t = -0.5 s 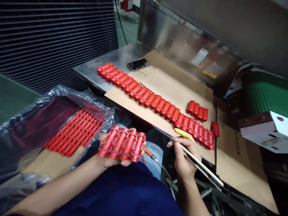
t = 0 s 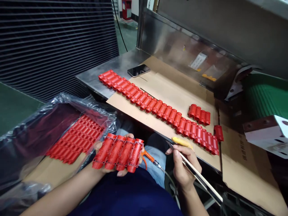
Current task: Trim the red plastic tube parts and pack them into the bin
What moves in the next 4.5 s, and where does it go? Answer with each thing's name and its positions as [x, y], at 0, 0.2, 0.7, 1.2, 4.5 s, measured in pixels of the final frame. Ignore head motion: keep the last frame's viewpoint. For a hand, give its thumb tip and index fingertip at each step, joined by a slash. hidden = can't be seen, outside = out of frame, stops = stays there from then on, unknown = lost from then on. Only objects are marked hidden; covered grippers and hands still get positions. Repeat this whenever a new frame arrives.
first bunch of four red plastic tubes: [118, 154] [117, 151] [119, 149] [127, 145] [76, 161]
silver utility knife: [196, 173] [194, 171] [186, 165] [154, 159] hidden
left hand: [98, 146]/[131, 137] [100, 144]/[131, 134] [104, 149]/[133, 129] [126, 162]/[125, 125] unknown
right hand: [174, 151]/[172, 148] [172, 149]/[171, 146] [166, 147]/[164, 145] [137, 153]/[132, 140] unknown

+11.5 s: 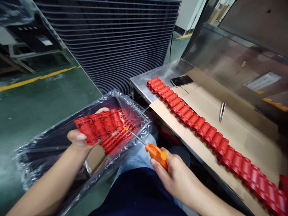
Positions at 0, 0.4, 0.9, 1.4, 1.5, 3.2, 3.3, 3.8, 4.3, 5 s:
second bunch of four red plastic tubes: [100, 127] [104, 125] [104, 127] [110, 135] [113, 137] [127, 140] [126, 139] [125, 137] [127, 135] [125, 136]
orange air blow gun: [157, 155] [150, 167] [153, 163] [160, 158] [160, 159] [157, 154] stops
left hand: [80, 137]/[102, 112] [90, 136]/[106, 109] [88, 136]/[106, 110] [86, 146]/[114, 121] [92, 146]/[118, 121] [108, 148]/[134, 125] [107, 147]/[133, 124] [106, 142]/[133, 120] [111, 136]/[136, 120] [108, 138]/[134, 119]
right hand: [152, 160]/[157, 166] [145, 174]/[152, 180] [149, 170]/[153, 174] [156, 159]/[157, 164] [155, 159]/[157, 163] [157, 154]/[159, 160] stops

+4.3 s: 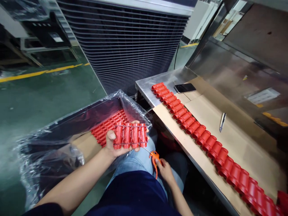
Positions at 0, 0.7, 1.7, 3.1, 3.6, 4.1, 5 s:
second bunch of four red plastic tubes: [130, 136] [128, 136] [84, 139] hidden hidden hidden hidden
single red plastic tube: [284, 203] [284, 203] [284, 203] [284, 203] [284, 203] [274, 167] [138, 132]
orange air blow gun: [155, 158] [154, 158] [154, 159] [153, 159] [170, 171] [178, 180] [171, 177]
left hand: [115, 136]/[139, 122] [112, 137]/[138, 121] [95, 136]/[92, 131] unknown
right hand: [155, 159]/[156, 164] [155, 160]/[155, 164] [154, 161]/[155, 167] [154, 163]/[156, 164] [181, 180]/[170, 176] [186, 189]/[177, 192] [163, 174]/[166, 184]

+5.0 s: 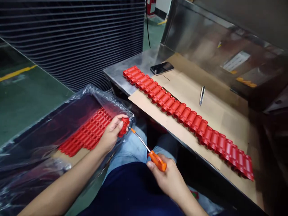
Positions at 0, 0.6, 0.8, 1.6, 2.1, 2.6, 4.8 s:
single red plastic tube: [124, 127] [120, 125] [119, 122] [122, 128] [128, 130] [110, 127] hidden
third bunch of four red plastic tubes: [135, 76] [135, 76] [135, 76] [135, 76] [135, 76] [135, 76] [127, 70]
orange air blow gun: [157, 161] [155, 157] [151, 160] [157, 153] [154, 151] [154, 152] [160, 161]
left hand: [123, 122]/[126, 117] [121, 119]/[124, 114] [119, 116]/[121, 111] [118, 121]/[123, 114] [122, 123]/[127, 116] [99, 121]/[104, 114] [140, 71]/[133, 64]
right hand: [148, 161]/[154, 168] [145, 158]/[152, 166] [141, 161]/[150, 168] [152, 153]/[153, 157] [149, 148]/[152, 158] [150, 149]/[155, 159] [156, 165]/[155, 165]

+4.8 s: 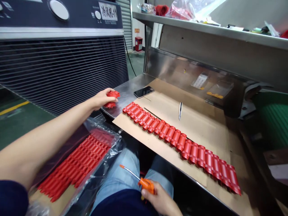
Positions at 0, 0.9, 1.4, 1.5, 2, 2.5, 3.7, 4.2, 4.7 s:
third bunch of four red plastic tubes: [112, 99] [73, 163] [68, 168] [68, 169] [60, 170] [55, 168] [51, 170] [77, 156] [88, 152]
orange air blow gun: [147, 185] [110, 182] [114, 174] [115, 172] [113, 162] [112, 170] [128, 171] [136, 173] [134, 170]
left hand: [121, 99]/[117, 93] [66, 168]/[80, 143] [52, 180]/[77, 147] [48, 183]/[75, 149] [34, 189]/[67, 151] [31, 181]/[63, 148] [10, 184]/[57, 154] [55, 160]/[81, 141] [70, 155]/[88, 136]
right hand: [141, 191]/[142, 192] [100, 189]/[111, 196] [106, 179]/[116, 187] [107, 176]/[117, 185] [105, 167]/[117, 174] [104, 177]/[116, 182] [119, 176]/[125, 187] [130, 176]/[136, 178] [132, 175]/[136, 175]

